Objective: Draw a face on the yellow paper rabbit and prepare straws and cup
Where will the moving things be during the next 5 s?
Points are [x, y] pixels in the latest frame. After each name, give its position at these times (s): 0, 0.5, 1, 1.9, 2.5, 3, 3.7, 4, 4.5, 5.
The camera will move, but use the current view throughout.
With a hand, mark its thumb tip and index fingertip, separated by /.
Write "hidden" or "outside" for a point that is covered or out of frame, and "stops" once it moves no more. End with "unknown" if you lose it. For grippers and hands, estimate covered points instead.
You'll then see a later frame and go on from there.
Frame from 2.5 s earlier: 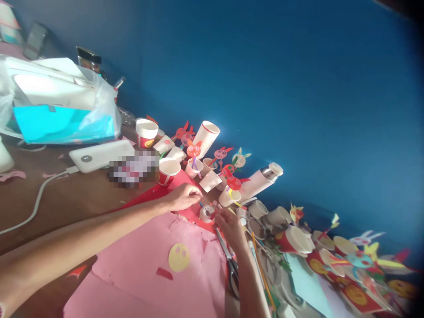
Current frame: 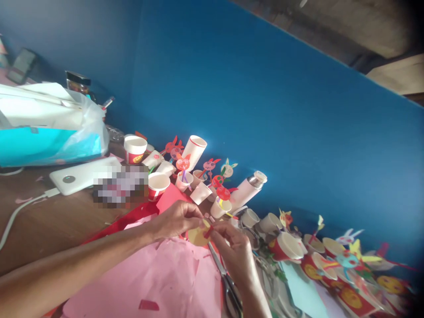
yellow paper circle (rabbit head): [198, 236] [203, 234] [208, 249] [207, 251] [207, 250] [207, 248] [208, 247] [207, 246] [206, 249] [204, 239]
red paper ear: [208, 233] [230, 215] [220, 221] [219, 226] [218, 226] [218, 226] [220, 226] [220, 225] [218, 226] [213, 218]
left hand: [206, 223]/[200, 227] [211, 221]/[207, 230] [220, 234]/[210, 244] [217, 237]/[212, 247] [217, 237]/[213, 246] [217, 234]/[212, 241] [218, 234]/[211, 241] [217, 233]/[214, 237] [216, 235]/[211, 239] [213, 226]/[207, 231]
right hand: [212, 230]/[209, 238] [228, 214]/[224, 224] [220, 223]/[218, 228] [219, 229]/[219, 238] [218, 229]/[218, 238] [219, 228]/[219, 237] [222, 228]/[222, 237] [221, 228]/[221, 238] [218, 228]/[220, 240] [223, 218]/[214, 220]

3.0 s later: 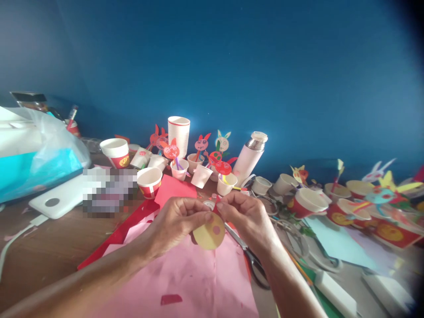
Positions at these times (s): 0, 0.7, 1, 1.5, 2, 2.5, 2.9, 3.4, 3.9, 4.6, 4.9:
yellow paper circle (rabbit head): [209, 231] [209, 229] [209, 229] [208, 232] [204, 222] [203, 221] [206, 223] [201, 214] [204, 208] [201, 206] [201, 206]
red paper ear: [217, 203] [220, 203] [219, 202] [217, 204] [209, 197] [207, 194] [208, 198] [201, 190] [203, 185] [196, 182] [196, 183]
left hand: [216, 212]/[215, 222] [217, 212]/[213, 222] [216, 212]/[216, 217] [216, 214]/[213, 220] [210, 206]/[206, 213] [206, 204]/[204, 211] [207, 208]/[206, 212] [202, 198]/[199, 204] [198, 188]/[205, 195] [202, 192]/[200, 203] [197, 190]/[200, 204]
right hand: [219, 205]/[222, 215] [221, 204]/[224, 215] [221, 205]/[224, 215] [218, 206]/[223, 217] [218, 194]/[213, 199] [206, 204]/[206, 210] [210, 205]/[212, 220] [215, 193]/[207, 197] [209, 199]/[210, 209] [211, 200]/[208, 208] [209, 202]/[211, 212]

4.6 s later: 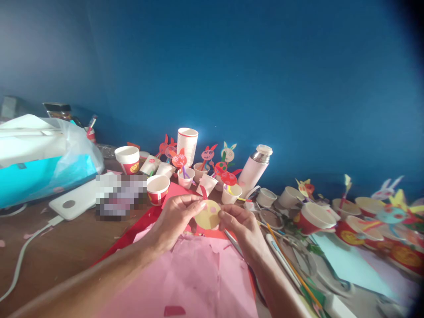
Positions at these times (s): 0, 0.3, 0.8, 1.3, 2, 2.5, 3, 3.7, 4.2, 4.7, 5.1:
yellow paper circle (rabbit head): [208, 215] [208, 215] [212, 220] [218, 232] [219, 231] [218, 231] [217, 231] [216, 231] [213, 230] [213, 232] [207, 222]
red paper ear: [204, 192] [204, 193] [209, 197] [217, 207] [223, 205] [220, 207] [221, 207] [219, 207] [216, 207] [214, 208] [207, 198]
left hand: [210, 201]/[207, 212] [205, 199]/[208, 213] [213, 209]/[212, 219] [222, 221]/[219, 232] [222, 221]/[219, 232] [226, 221]/[220, 234] [224, 221]/[220, 233] [223, 221]/[215, 233] [216, 219]/[211, 225] [216, 219]/[213, 221] [210, 208]/[206, 213]
right hand: [218, 210]/[215, 218] [216, 211]/[217, 221] [226, 203]/[215, 213] [220, 212]/[218, 220] [225, 211]/[222, 217] [223, 211]/[221, 221] [224, 211]/[222, 222] [218, 214]/[219, 222] [216, 212]/[214, 218] [217, 212]/[215, 224] [216, 211]/[212, 216]

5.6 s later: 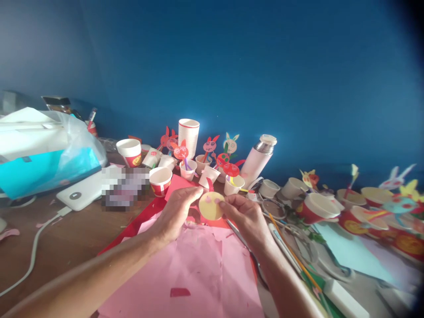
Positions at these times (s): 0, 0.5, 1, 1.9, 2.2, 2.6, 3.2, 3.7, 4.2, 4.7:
yellow paper circle (rabbit head): [211, 206] [208, 209] [206, 206] [199, 197] [197, 195] [198, 194] [198, 197] [202, 203] [203, 204] [205, 208]
red paper ear: [210, 185] [206, 187] [201, 185] [194, 178] [193, 175] [194, 175] [195, 178] [201, 182] [202, 183] [203, 186]
red paper ear: [180, 292] [180, 292] [180, 292] [177, 287] [192, 264] [240, 206] [223, 197] [217, 197] [216, 197] [212, 198]
right hand: [219, 201]/[220, 211] [215, 202]/[219, 213] [220, 199]/[214, 205] [191, 291]/[187, 295] [206, 272]/[201, 276] [242, 206]/[240, 203] [231, 193]/[226, 193] [229, 194]/[220, 195] [227, 194]/[222, 189] [221, 195]/[219, 187]

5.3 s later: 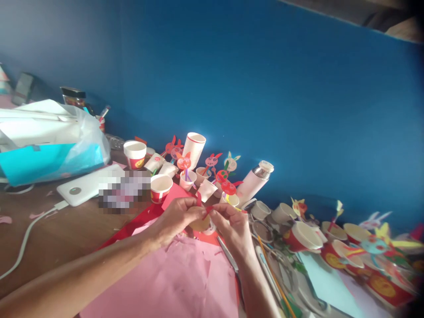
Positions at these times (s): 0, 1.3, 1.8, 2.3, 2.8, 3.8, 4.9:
red paper ear: [207, 212] [217, 212] [214, 211] [213, 211] [214, 206] [210, 204] [211, 201]
right hand: [211, 210]/[208, 213] [217, 205]/[217, 211] [216, 206]/[216, 212] [215, 206]/[215, 209] [211, 211]/[216, 200] stops

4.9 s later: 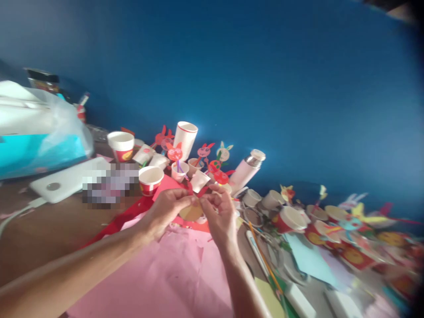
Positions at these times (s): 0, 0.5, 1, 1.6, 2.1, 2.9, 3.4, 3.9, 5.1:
yellow paper circle (rabbit head): [191, 210] [191, 214] [190, 210] [193, 210] [195, 208] [194, 194] [189, 196] [176, 202] [176, 234]
red paper ear: [189, 188] [192, 188] [190, 185] [192, 188] [196, 187] [196, 175] [191, 177] [178, 184] hidden
red paper ear: [203, 191] [205, 192] [202, 190] [206, 192] [208, 190] [206, 180] [202, 182] [189, 189] [189, 217]
left hand: [202, 200]/[195, 203] [204, 204]/[197, 204] [201, 197]/[194, 201] [197, 198]/[199, 204] [192, 197]/[196, 202] [185, 179]/[191, 186] [160, 201]/[161, 212] [161, 198]/[164, 200] [176, 225]/[172, 230]
right hand: [202, 198]/[208, 188] [201, 201]/[209, 188] [202, 198]/[203, 190] [203, 197]/[211, 188] [207, 196]/[215, 188] [205, 194]/[202, 206] [201, 195]/[200, 209] [185, 203]/[185, 210] [190, 238]/[186, 246]

